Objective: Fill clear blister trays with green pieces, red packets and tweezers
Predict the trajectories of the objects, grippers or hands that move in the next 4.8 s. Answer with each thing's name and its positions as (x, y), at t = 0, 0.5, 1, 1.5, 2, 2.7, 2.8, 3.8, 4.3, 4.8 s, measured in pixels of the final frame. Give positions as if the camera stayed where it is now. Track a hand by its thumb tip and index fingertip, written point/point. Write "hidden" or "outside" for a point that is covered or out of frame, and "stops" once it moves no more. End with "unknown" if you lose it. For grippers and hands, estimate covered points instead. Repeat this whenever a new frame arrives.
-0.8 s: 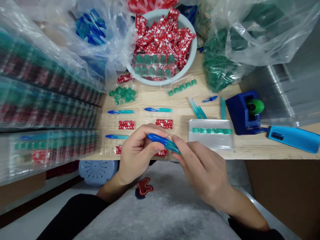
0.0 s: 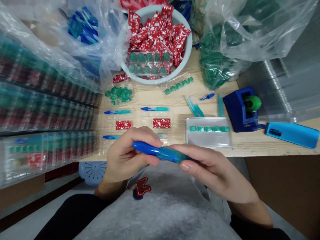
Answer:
blue and teal plastic tweezers: (160, 153) (168, 149) (168, 156) (179, 158) (174, 163) (161, 164) (159, 162) (210, 104) stops
right hand: (179, 165)/(162, 151) (178, 162)/(167, 143) (178, 170)/(170, 154) (187, 173)/(171, 153) (188, 179)/(177, 154) (172, 166)/(165, 159) (170, 164)/(164, 159) unknown

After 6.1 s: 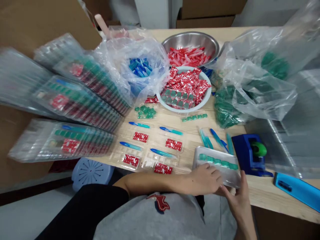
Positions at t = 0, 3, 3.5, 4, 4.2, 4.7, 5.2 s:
bunch of small tan-green cards: hidden hidden hidden (245, 57) (212, 127) (162, 172) (154, 168)
left hand: (220, 181)/(215, 181) (241, 62)/(238, 59) (244, 59)/(241, 55) (255, 53)/(252, 58) (217, 132)/(215, 129) (161, 172)/(163, 166) (149, 168)/(151, 164)

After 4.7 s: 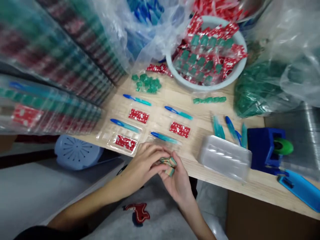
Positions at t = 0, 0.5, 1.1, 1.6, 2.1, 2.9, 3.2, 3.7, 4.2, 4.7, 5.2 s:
bunch of small tan-green cards: (169, 165) (161, 160) (159, 160) (167, 160) (180, 143) (177, 155) (174, 160) (169, 166) (168, 168) (165, 170) (177, 168)
left hand: (166, 164)/(171, 158) (153, 160)/(157, 154) (152, 161)/(158, 160) (156, 160)/(161, 162) (163, 141)/(169, 140) (160, 149)/(166, 147) (157, 156)/(166, 152) (154, 162)/(157, 161) (153, 164)/(158, 159) (151, 167)/(155, 165) (136, 152)/(137, 149)
right hand: (171, 150)/(167, 149) (166, 146)/(157, 142) (167, 150)/(157, 144) (174, 145)/(164, 141) (189, 131)/(181, 126) (186, 142)/(177, 137) (182, 149)/(174, 143) (177, 155)/(169, 150) (176, 161)/(168, 152) (173, 159)/(161, 152) (184, 154)/(173, 153)

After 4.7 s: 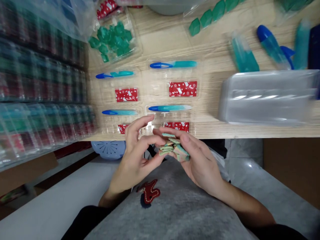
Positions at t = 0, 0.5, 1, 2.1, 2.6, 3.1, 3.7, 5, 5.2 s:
bunch of small tan-green cards: (175, 147) (192, 139) (197, 133) (182, 140) (179, 143) (180, 143) (180, 142) (184, 130) (183, 134)
small stack of tan-green cards: hidden (131, 133) (153, 129) hidden hidden hidden (153, 131) stops
left hand: (160, 146)/(163, 143) (138, 136)/(135, 133) (153, 134)/(150, 129) (162, 135)/(166, 129) (175, 138)/(181, 133) (168, 141)/(173, 141) (168, 140)/(174, 132) (172, 145)/(173, 146) (175, 142)/(176, 140)
right hand: (180, 132)/(160, 128) (198, 118)/(180, 122) (202, 118)/(188, 120) (188, 120)/(170, 125) (183, 123)/(164, 122) (181, 120)/(165, 123) (183, 119)/(164, 121) (201, 115)/(172, 109) (199, 116)/(168, 110)

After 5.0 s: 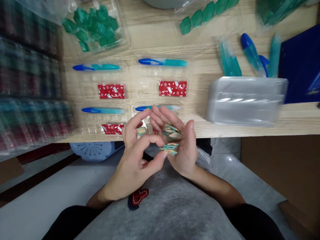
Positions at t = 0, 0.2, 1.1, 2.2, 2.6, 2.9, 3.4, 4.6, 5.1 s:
bunch of small tan-green cards: (173, 131) (172, 135) (186, 125) (186, 125) (183, 126) (180, 128) (179, 130) (179, 135) (179, 137)
small stack of tan-green cards: (170, 148) (171, 143) (141, 87) (137, 84) (140, 87) stops
left hand: (161, 145)/(162, 147) (164, 143)/(165, 141) (134, 86)/(132, 82) (138, 84)/(136, 84) (141, 84)/(139, 87) (171, 128)/(174, 123) (172, 135)/(178, 133) (174, 137)/(175, 139) (173, 141)/(178, 139)
right hand: (190, 116)/(161, 109) (189, 117)/(157, 110) (207, 107)/(183, 107) (202, 109)/(182, 107) (199, 108)/(179, 107) (197, 105)/(174, 102) (188, 111)/(175, 102) (186, 118)/(177, 102) (195, 117)/(170, 102)

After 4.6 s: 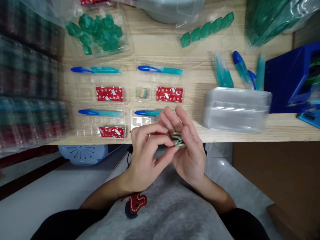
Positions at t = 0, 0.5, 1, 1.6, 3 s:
bunch of small tan-green cards: (178, 139) (177, 142) (83, 135) (92, 129) (92, 132)
left hand: (172, 141)/(173, 144) (171, 145)/(176, 143) (81, 137)/(79, 138) (83, 131)/(85, 130) (86, 132)/(90, 131)
right hand: (185, 124)/(177, 109) (193, 124)/(171, 109) (194, 115)/(179, 106) (186, 123)/(173, 113) (176, 122)/(169, 114)

